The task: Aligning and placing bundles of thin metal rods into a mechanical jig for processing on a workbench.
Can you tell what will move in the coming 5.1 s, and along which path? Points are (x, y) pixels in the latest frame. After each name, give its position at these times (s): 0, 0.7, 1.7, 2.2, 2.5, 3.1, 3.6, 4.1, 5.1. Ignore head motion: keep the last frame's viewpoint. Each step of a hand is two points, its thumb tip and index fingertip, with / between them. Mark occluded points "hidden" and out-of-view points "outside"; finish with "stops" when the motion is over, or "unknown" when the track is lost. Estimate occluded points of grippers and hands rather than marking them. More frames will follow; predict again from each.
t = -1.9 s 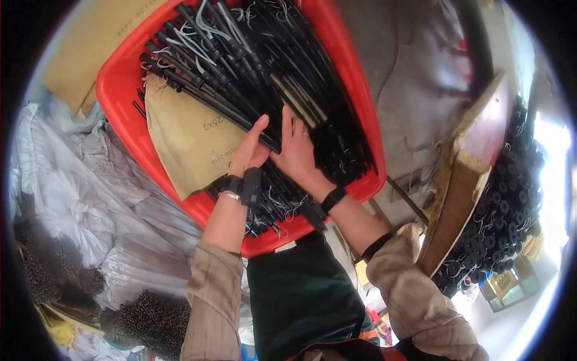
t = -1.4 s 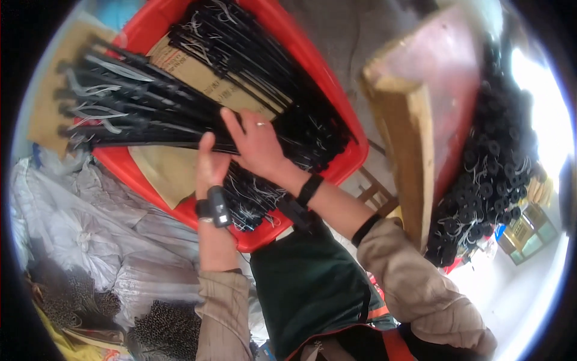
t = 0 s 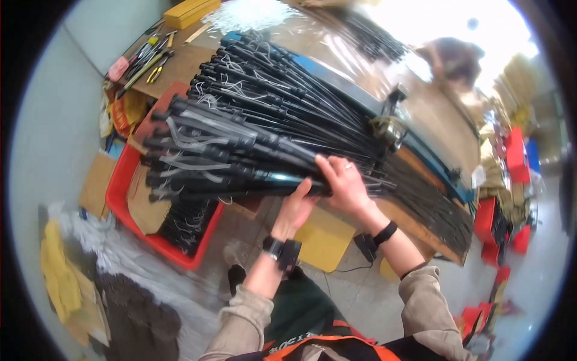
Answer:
bundle of black rods: (257, 164) (268, 160) (283, 148) (279, 150) (289, 161) stops
left hand: (308, 181)/(315, 170) (298, 189)/(306, 164) (300, 187)/(308, 159) (303, 189)/(312, 159) (304, 192)/(314, 162) (333, 230)/(347, 206) (364, 346)/(364, 336) (309, 301)/(305, 295) (325, 164)/(329, 151)
right hand: (321, 193)/(314, 161) (324, 174)/(331, 136) (319, 165)/(322, 134) (345, 187)/(339, 163) (344, 189)/(340, 166) unknown

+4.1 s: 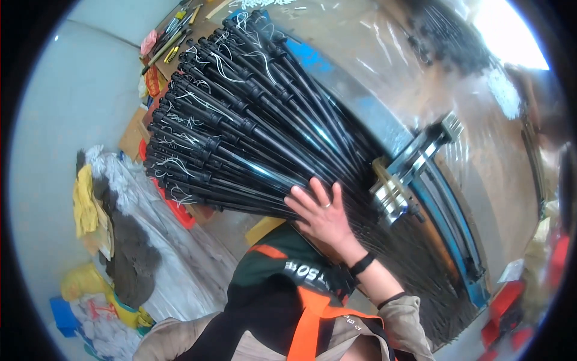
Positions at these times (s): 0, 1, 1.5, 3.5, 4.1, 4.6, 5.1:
left hand: (241, 300)/(242, 294) (269, 193)/(272, 181) (268, 196)/(273, 196) (292, 215)/(297, 206) unknown
right hand: (300, 225)/(290, 200) (306, 219)/(297, 199) (406, 301)/(411, 297) (377, 283)/(376, 287) outside outside (360, 263)/(363, 265)

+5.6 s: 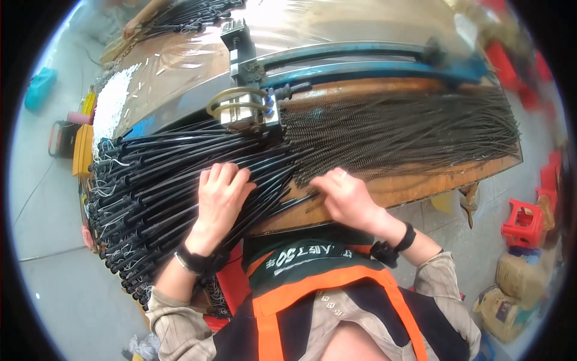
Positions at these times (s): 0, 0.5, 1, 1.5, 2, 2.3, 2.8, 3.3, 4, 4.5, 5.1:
black umbrella shaft: hidden (215, 180) (164, 223) (264, 107) (365, 61) (365, 56) (355, 52) (277, 46) (147, 140) (125, 94) (301, 63)
long coil spring: hidden hidden (303, 200) (412, 107) (460, 96) (471, 98) (466, 79) (426, 68) (370, 129) (369, 38) (499, 162)
left hand: (250, 185)/(246, 181) (237, 183)/(240, 176) (235, 222)/(236, 212) (265, 117)/(300, 90) (364, 69)/(394, 60) (369, 65)/(393, 57) (370, 68)/(391, 58) (314, 57)/(343, 42) (192, 134)/(215, 108) (147, 95)/(147, 78) (339, 52)/(331, 30)
right hand: (324, 193)/(317, 184) (309, 164)/(306, 155) (304, 195)/(297, 188) (415, 116)/(427, 97) (468, 97)/(474, 88) (477, 90)/(481, 86) (473, 76)/(476, 74) (431, 79)/(430, 73) (327, 116)/(325, 102) (427, 103)/(432, 91) (476, 192)/(473, 185)

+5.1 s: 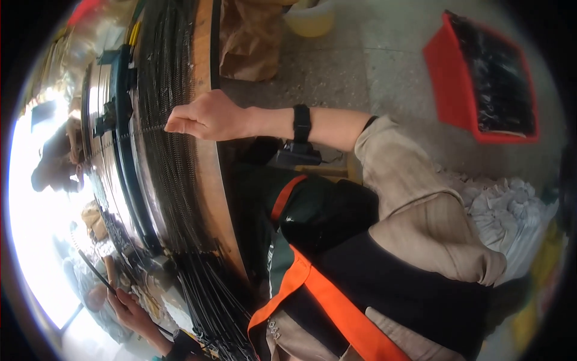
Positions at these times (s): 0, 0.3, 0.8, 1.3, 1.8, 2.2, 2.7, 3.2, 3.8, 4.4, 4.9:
black umbrella shaft: (126, 305) (137, 313) outside outside outside (185, 360) (169, 329) (169, 328) (163, 332) (162, 340) (162, 342)
long coil spring: (113, 140) (87, 169) (93, 244) (106, 313) (125, 311) (144, 277) (139, 225) (130, 219) (128, 224) hidden hidden
left hand: (117, 291)/(111, 285) (129, 302)/(122, 295) outside outside outside (182, 353)/(175, 350) (159, 312)/(160, 310) (156, 308)/(158, 306) (153, 309)/(151, 307) (151, 316)/(150, 314) (168, 347)/(171, 345)
right hand: (169, 134)/(172, 129) (158, 153)/(158, 146) (163, 268)/(161, 267) (141, 311)/(138, 308) (155, 302)/(154, 299) (122, 247)/(123, 250) (110, 196)/(109, 193) (111, 197)/(110, 194) (109, 197)/(106, 196) (141, 303)/(137, 306) (149, 311)/(147, 308)

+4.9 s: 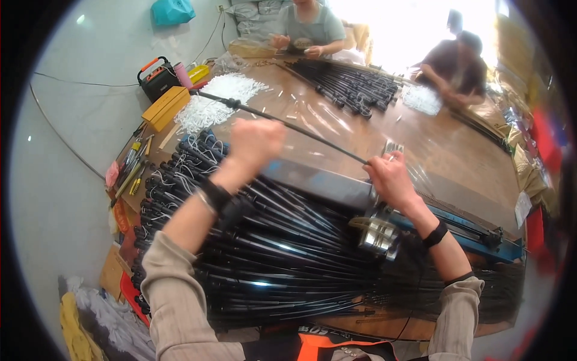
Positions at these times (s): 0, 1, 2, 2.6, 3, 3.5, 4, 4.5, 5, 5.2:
black umbrella shaft: (288, 125) (286, 142) (304, 163) (310, 162) (313, 164) (294, 134) (298, 141) stops
black umbrella shaft: hidden hidden hidden hidden hidden hidden (319, 217) (279, 220) (320, 225) (351, 234)
long coil spring: hidden hidden hidden hidden hidden hidden hidden (424, 284) (445, 276) (459, 278)
left hand: (279, 132)/(276, 135) (275, 138)/(274, 137) (350, 185)/(351, 184) (369, 175)/(363, 174) (369, 175)/(363, 173) (346, 156)/(347, 152) (349, 232)/(343, 228) (338, 250)/(335, 242) (352, 243)/(346, 237) (377, 256)/(372, 249)
right hand: (367, 168)/(371, 169) (365, 176)/(370, 178) (441, 214)/(443, 216) (437, 234)/(439, 230) (419, 228)/(420, 221) (406, 256)/(412, 244) (403, 259)/(407, 257) (386, 276)/(386, 274) (400, 262)/(402, 259) (414, 265)/(415, 261)

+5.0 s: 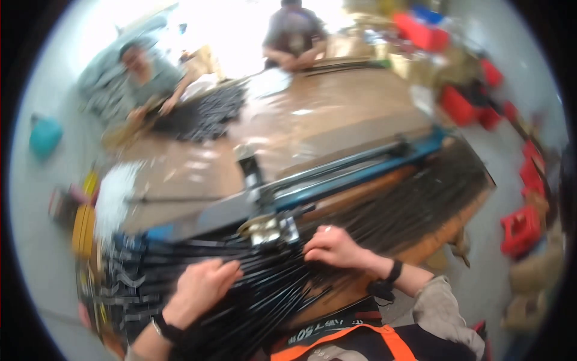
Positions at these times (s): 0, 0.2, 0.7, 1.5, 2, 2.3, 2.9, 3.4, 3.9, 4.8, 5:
black umbrella shaft: (203, 278) (224, 273) (225, 279) (346, 170) (337, 169) (300, 177) (276, 192) (143, 188) (127, 233) (186, 220) (183, 225)
long coil spring: (365, 236) (382, 229) (372, 219) (425, 176) (420, 175) (414, 179) (376, 164) (291, 106) (234, 109) (335, 178) (332, 175)
left hand: (239, 275)/(232, 272) (263, 274)/(256, 271) (276, 278)/(272, 268) (359, 176)/(376, 164) (348, 175)/(365, 164) (310, 181)/(331, 167) (286, 187)/(292, 178) (154, 178)/(155, 162) (135, 226)/(134, 212) (224, 213)/(221, 212) (225, 215)/(219, 216)
right hand: (307, 256)/(307, 251) (318, 253)/(318, 248) (324, 258)/(320, 245) (416, 167)/(418, 157) (399, 170)/(401, 160) (401, 178)/(400, 176) (373, 178)/(376, 167) (342, 179)/(339, 172) (237, 192)/(235, 188) (378, 165)/(377, 163) (376, 160)/(377, 159)

